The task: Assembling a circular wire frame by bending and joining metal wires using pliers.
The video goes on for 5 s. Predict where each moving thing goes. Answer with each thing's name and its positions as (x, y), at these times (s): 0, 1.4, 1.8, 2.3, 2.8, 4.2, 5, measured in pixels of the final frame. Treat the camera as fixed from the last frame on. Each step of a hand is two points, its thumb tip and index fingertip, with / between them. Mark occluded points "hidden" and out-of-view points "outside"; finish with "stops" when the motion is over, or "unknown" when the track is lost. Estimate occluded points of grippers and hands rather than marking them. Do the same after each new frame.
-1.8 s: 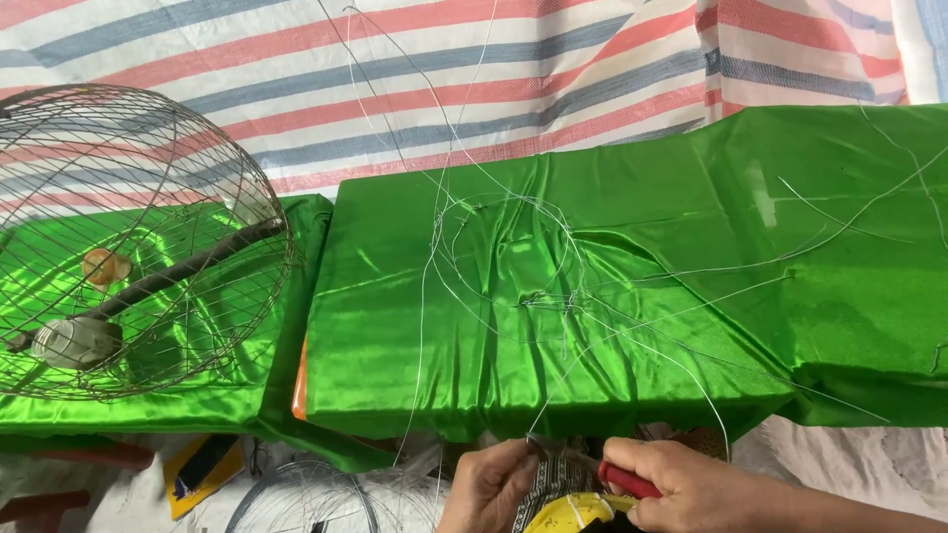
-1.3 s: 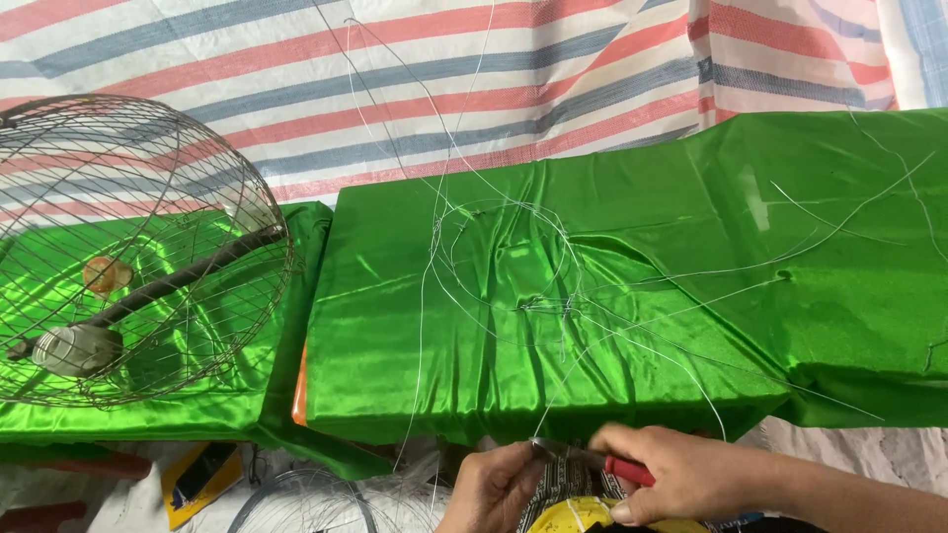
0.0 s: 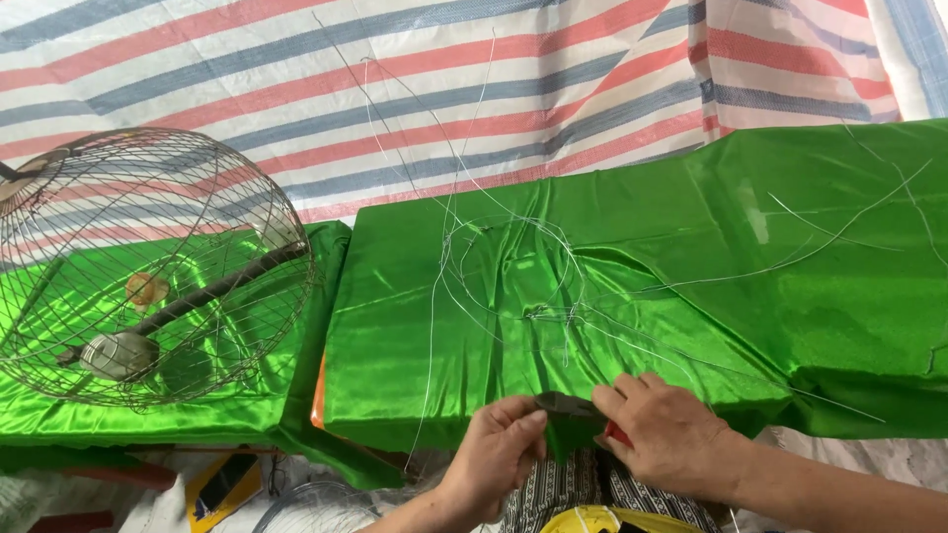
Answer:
red-handled pliers: (604, 420) (624, 471) (638, 414) (627, 448) (620, 509) (602, 477) (594, 464)
long thin silver wire: (592, 314) (623, 305) (597, 317) (593, 326) (569, 352) (611, 324) (568, 372)
left hand: (540, 415)/(563, 409) (547, 467)/(560, 487) (568, 418)/(557, 436) (564, 443)/(594, 430) (557, 484)/(579, 498) (538, 484)/(559, 482) (507, 465)/(524, 453)
right hand: (601, 440)/(603, 412) (618, 506)/(611, 471) (637, 399)/(632, 398) (602, 489)/(608, 474) outside (578, 504)/(573, 502) (569, 488)/(597, 475)

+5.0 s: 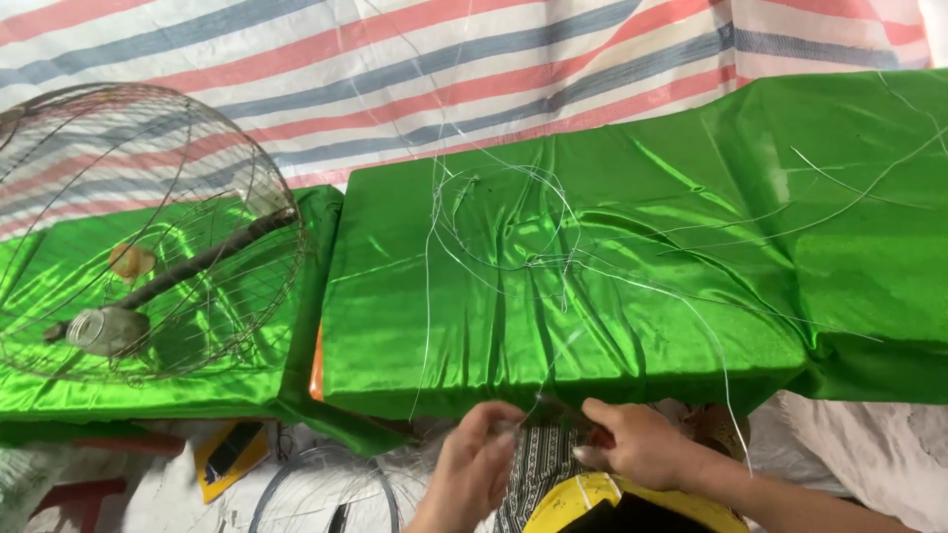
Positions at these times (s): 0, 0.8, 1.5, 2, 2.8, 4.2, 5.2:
red-handled pliers: (595, 432) (598, 448) (584, 462) (588, 464) (584, 498) (587, 506) (607, 452)
long thin silver wire: (570, 341) (560, 299) (575, 282) (578, 279) (602, 308) (660, 337) (675, 373)
left hand: (507, 436)/(524, 423) (539, 439)/(544, 427) (538, 442)/(534, 448) (540, 451)/(544, 451) (520, 472)/(520, 476) (522, 470)/(526, 483) (528, 450)/(547, 446)
right hand: (570, 456)/(599, 443) (572, 471)/(572, 462) (569, 490)/(569, 469) (574, 486)/(579, 461) outside/(570, 532) (605, 527)/(574, 532) (587, 488)/(565, 466)

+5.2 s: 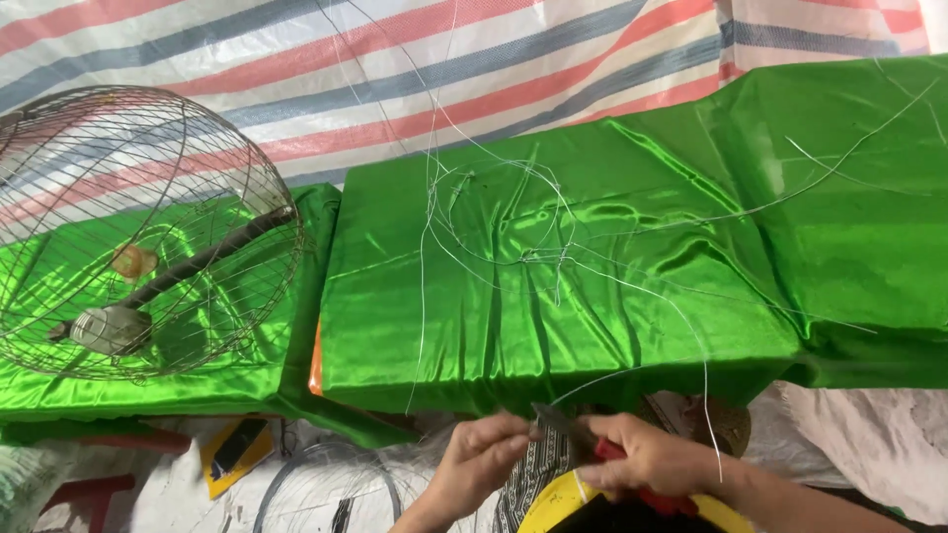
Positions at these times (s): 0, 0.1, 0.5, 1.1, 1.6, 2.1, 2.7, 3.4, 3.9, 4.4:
red-handled pliers: (600, 444) (593, 471) (589, 442) (598, 440) (594, 478) (599, 438) (606, 473) (600, 450) (612, 448) (611, 489)
long thin silver wire: (667, 366) (684, 366) (670, 389) (661, 423) (661, 438) (647, 449) (695, 454) (714, 445) (669, 408) (621, 423)
left hand: (521, 442)/(539, 439) (516, 460)/(536, 464) (520, 432)/(536, 438) (532, 432)/(546, 431) (526, 458)/(534, 469) (540, 436)/(554, 439) (526, 469)/(539, 477) (538, 451)/(556, 439) (538, 447)/(558, 442) (534, 483)/(544, 493)
right hand: (579, 480)/(558, 459) (583, 509)/(572, 504) (564, 469)/(550, 443) (576, 464)/(584, 451) (603, 490)/(576, 512) (595, 447)/(586, 428) (600, 500)/(583, 502) (585, 463)/(599, 450) (590, 473)/(609, 465) (624, 511)/(596, 522)

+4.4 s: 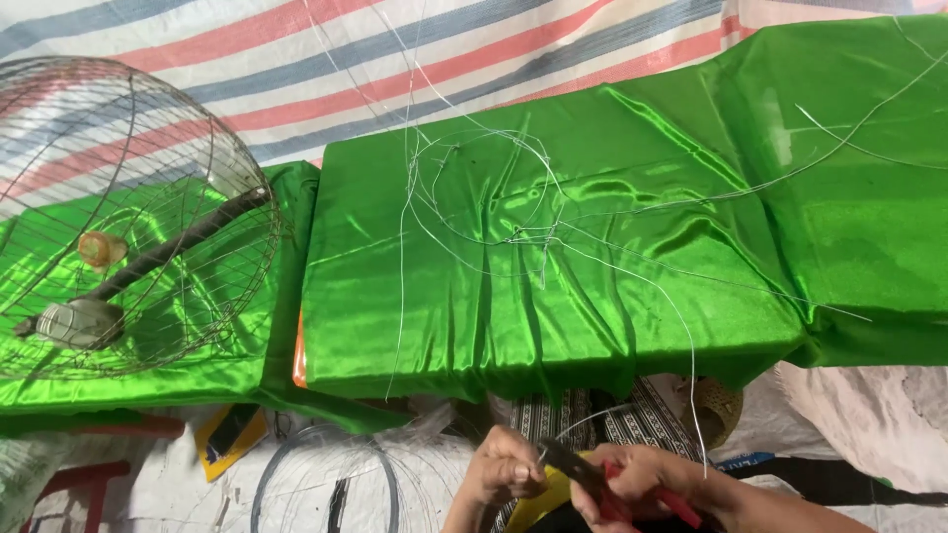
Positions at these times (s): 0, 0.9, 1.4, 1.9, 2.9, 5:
red-handled pliers: (604, 480) (599, 427) (591, 470) (602, 427) (630, 425) hidden
long thin silver wire: (615, 410) (677, 394) (585, 390) (748, 347) (830, 340) (489, 176)
left hand: (526, 473)/(536, 482) (545, 422)/(555, 437) (520, 456)/(528, 467) (536, 436)/(550, 441) (496, 436)/(499, 431) (486, 308)/(501, 309)
right hand: (618, 503)/(590, 514) (609, 450)/(585, 416) (596, 464)/(576, 488) (599, 444)/(601, 437) (630, 469)/(634, 451) unknown

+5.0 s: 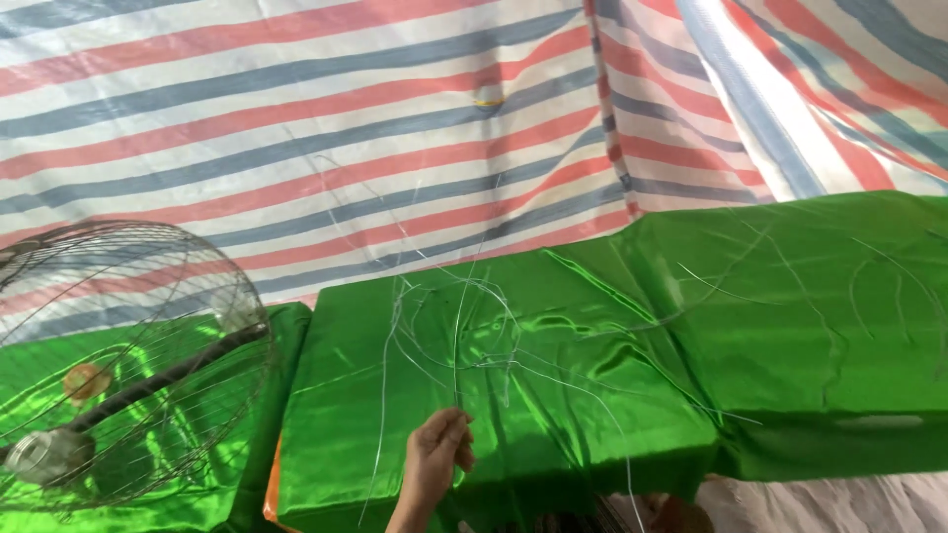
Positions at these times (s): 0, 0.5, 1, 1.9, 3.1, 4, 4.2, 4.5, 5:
red-handled pliers: hidden hidden outside (575, 519) (569, 513) (561, 506) (562, 508) (560, 502) (566, 490)
long thin silver wire: (461, 311) (417, 301) (378, 317) (369, 470) outside outside outside outside outside
left hand: (459, 424)/(471, 426) (434, 404)/(444, 399) (441, 414)/(456, 421) (462, 471)/(473, 460) (473, 488)/(480, 478) (468, 493)/(472, 478) (471, 494)/(474, 478) (470, 490)/(477, 478) (464, 489)/(476, 473)

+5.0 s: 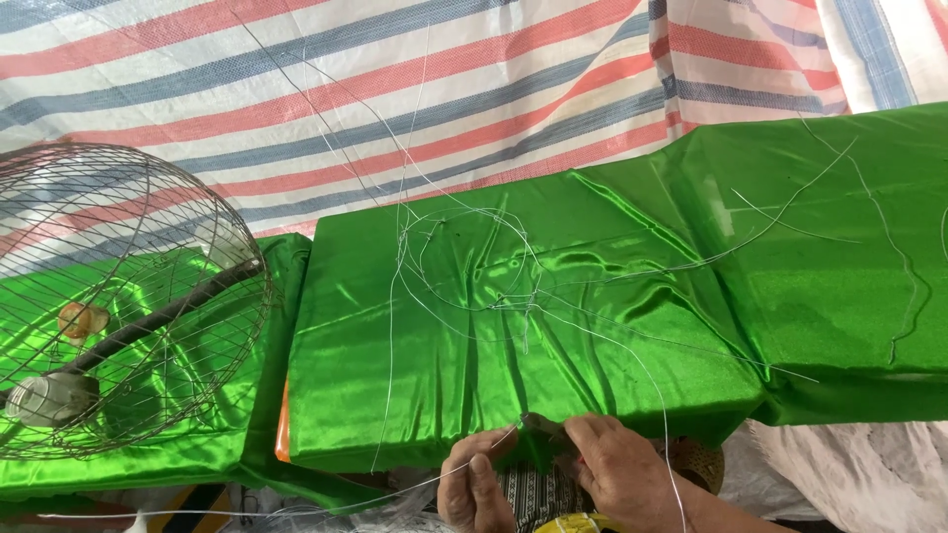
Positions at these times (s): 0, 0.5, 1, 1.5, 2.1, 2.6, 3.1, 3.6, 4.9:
red-handled pliers: (584, 444) (588, 421) (585, 425) (570, 447) (580, 440) (569, 456) (597, 439) (581, 481) (549, 498)
long thin silver wire: (304, 512) (388, 509) (334, 427) (319, 397) (363, 318) (343, 339) (412, 295) (327, 326) (303, 387)
left hand: (476, 459)/(489, 440) (502, 445)/(502, 428) (477, 410)/(488, 420) (457, 417)/(477, 428) (496, 410)/(502, 435) (463, 408)/(450, 399) (509, 370)/(509, 393) (413, 401)/(430, 410) (437, 437)/(449, 443)
right hand: (576, 467)/(565, 441) (585, 424)/(573, 417) (592, 439)/(557, 422) (550, 476)/(558, 463) (571, 461)/(560, 444) (579, 483)/(544, 458) (552, 454)/(554, 422) (567, 502)/(566, 451) (534, 508)/(516, 486)

